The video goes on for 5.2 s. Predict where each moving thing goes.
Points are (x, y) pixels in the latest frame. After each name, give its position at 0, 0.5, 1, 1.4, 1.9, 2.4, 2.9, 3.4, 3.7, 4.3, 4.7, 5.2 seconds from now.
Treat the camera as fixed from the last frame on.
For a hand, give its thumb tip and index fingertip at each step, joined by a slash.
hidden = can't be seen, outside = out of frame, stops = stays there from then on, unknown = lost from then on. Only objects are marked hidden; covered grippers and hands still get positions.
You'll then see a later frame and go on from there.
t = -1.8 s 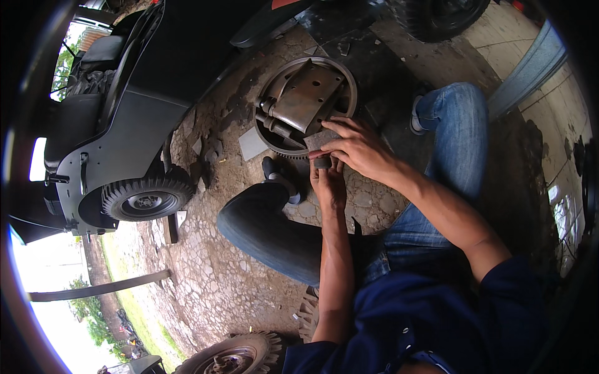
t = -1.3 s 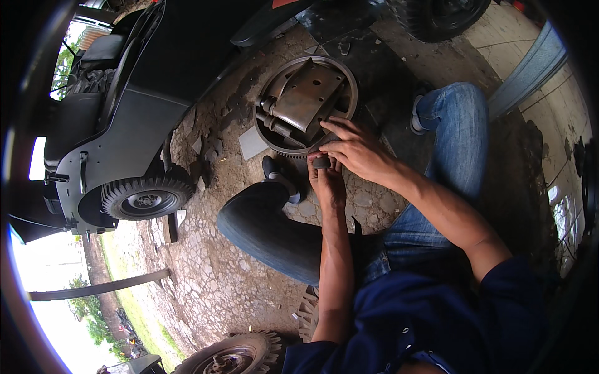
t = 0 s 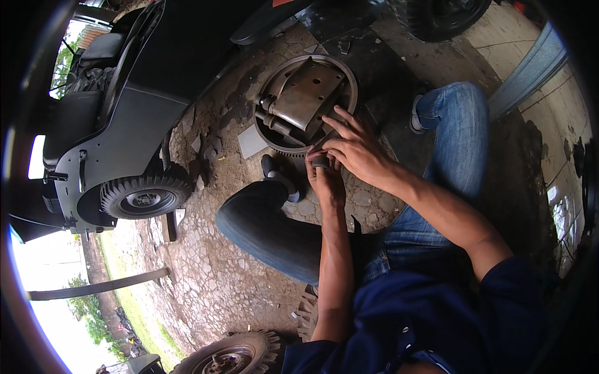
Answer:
reddish-brown sandpaper piece: (319, 146) (325, 150) (319, 140) (322, 146) (322, 143) (332, 129) (334, 134) (328, 132) (330, 129) (327, 136) stops
small dark metal bushing: (320, 162) (319, 161) (307, 150) (322, 152) (323, 152) (312, 146) (322, 148) (318, 149) (312, 150) (318, 165) (329, 166) (323, 166)
left hand: (319, 158)/(315, 147) (319, 158)/(320, 150) (306, 153)/(305, 139) (323, 153)/(311, 139) (327, 152)/(320, 132) (311, 143)/(308, 126) (322, 145)/(317, 127) (319, 146)/(307, 130) (313, 149)/(314, 139) (297, 144)/(313, 146) (315, 141)/(326, 141) (322, 144)/(321, 136)
right hand: (333, 151)/(329, 143) (332, 152)/(325, 142) (332, 141)/(329, 134) (330, 149)/(325, 132) (331, 149)/(326, 129) (338, 139)/(331, 116) (335, 143)/(330, 116) (341, 129)/(338, 105) (342, 127)/(341, 119) (337, 132)/(339, 126) (337, 136)/(337, 129) (339, 140)/(334, 125)

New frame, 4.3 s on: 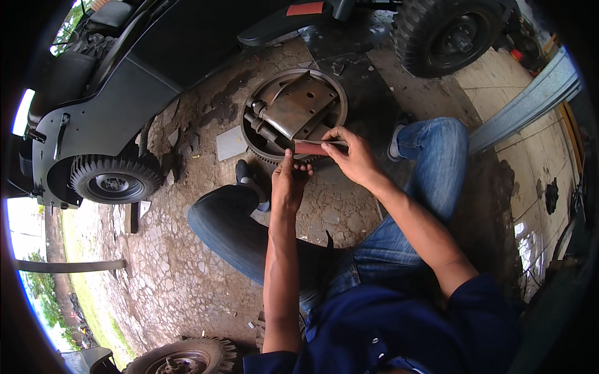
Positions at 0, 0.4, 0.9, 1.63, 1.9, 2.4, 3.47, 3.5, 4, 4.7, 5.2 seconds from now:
reddish-brown sandpaper piece: (314, 148) (315, 150) (314, 150) (310, 151) (306, 150) (306, 151) (303, 154) (303, 155) (303, 156) (304, 149) (305, 154)
left hand: (282, 151)/(297, 156) (301, 151)/(310, 153) (307, 155)/(306, 147) (290, 158)/(299, 148) (285, 157)/(296, 147) (295, 155)/(302, 145) (293, 155)/(298, 152) (293, 156)/(297, 152) (292, 151)/(297, 149) (294, 150)/(295, 158) (294, 151)/(297, 149)
right hand: (325, 145)/(327, 141) (324, 149)/(325, 143) (324, 153)/(322, 139) (320, 156)/(320, 143) (317, 160)/(313, 151) (317, 156)/(317, 150) (316, 158)/(319, 155) (316, 159)/(319, 155) (316, 158)/(319, 152) (317, 157)/(319, 153) (316, 163)/(318, 156)

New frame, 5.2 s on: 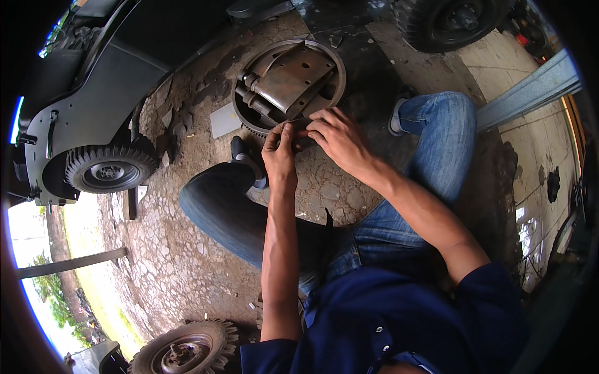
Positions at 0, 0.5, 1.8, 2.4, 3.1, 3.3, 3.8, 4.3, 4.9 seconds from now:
reddish-brown sandpaper piece: (299, 128) (298, 131) (299, 130) (294, 136) (304, 142) (312, 140) (315, 135) (313, 129) (308, 129)
small dark metal bushing: hidden hidden (296, 144) (286, 147) (293, 142) (302, 140) (298, 129) (294, 122) (296, 123)
left hand: (288, 125)/(292, 123) (285, 124)/(292, 127) (288, 125)/(293, 126) (268, 127)/(278, 116) (276, 127)/(286, 111) (289, 128)/(293, 109) (298, 126)/(289, 114) (294, 125)/(285, 112) (293, 123)/(284, 113)
right hand: (312, 137)/(314, 130) (311, 134)/(312, 128) (305, 140)/(301, 124) (312, 141)/(296, 128) (315, 152)/(301, 144) (313, 147)/(304, 134) (309, 141)/(308, 125) (310, 135)/(312, 121) (313, 138)/(312, 123)

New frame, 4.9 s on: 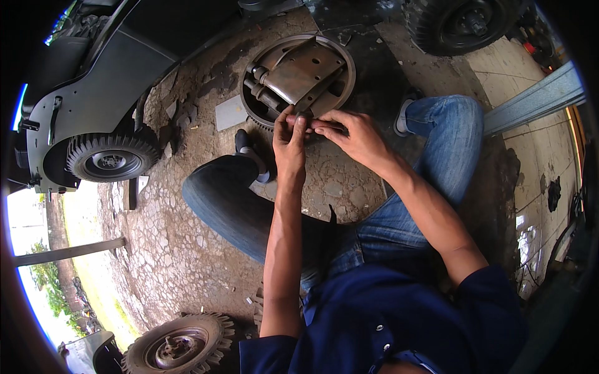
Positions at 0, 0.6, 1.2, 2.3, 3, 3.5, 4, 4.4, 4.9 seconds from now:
reddish-brown sandpaper piece: (316, 124) (318, 125) (306, 121) (328, 118) (332, 115) (303, 108) (287, 120) stops
small dark metal bushing: (304, 118) (302, 119) (290, 118) (315, 128) (318, 126) (310, 123) stops
left hand: (301, 118)/(293, 107) (300, 118)/(298, 108) (289, 116)/(277, 106) (327, 128)/(319, 119) (335, 132)/(319, 115) (315, 122)/(311, 115) (306, 121)/(306, 109) (306, 123)/(304, 109) (308, 121)/(309, 114)
right hand: (321, 133)/(321, 119) (318, 131)/(319, 116) (320, 130)/(320, 109) (330, 108)/(325, 104) (330, 111)/(331, 95) (327, 113)/(331, 89) (319, 128)/(314, 123) (319, 125)/(317, 126) (317, 131)/(319, 113)

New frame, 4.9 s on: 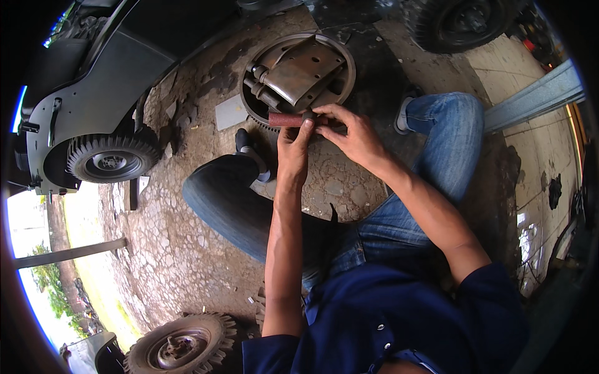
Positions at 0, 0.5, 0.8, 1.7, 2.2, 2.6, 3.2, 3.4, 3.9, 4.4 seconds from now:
small dark metal bushing: (308, 118) (307, 119) (307, 119) (298, 119) (303, 121) (308, 132) (311, 141) (310, 139) (322, 144) (314, 159)
left hand: (309, 119)/(310, 112) (304, 118)/(307, 109) (310, 124)/(309, 113) (292, 118)/(295, 115) (294, 130)/(277, 111) (310, 143)/(298, 129) (324, 146)/(319, 138) (321, 144)/(315, 132) (318, 152)/(313, 142) (318, 163)/(315, 151)
right hand: (318, 129)/(319, 111) (319, 125)/(320, 116) (319, 125)/(320, 121) (314, 126)/(315, 120) (317, 124)/(316, 117) (312, 128)/(316, 126) (309, 137)/(311, 118) (310, 136)/(316, 117) (324, 160)/(325, 141) (319, 169)/(325, 155)

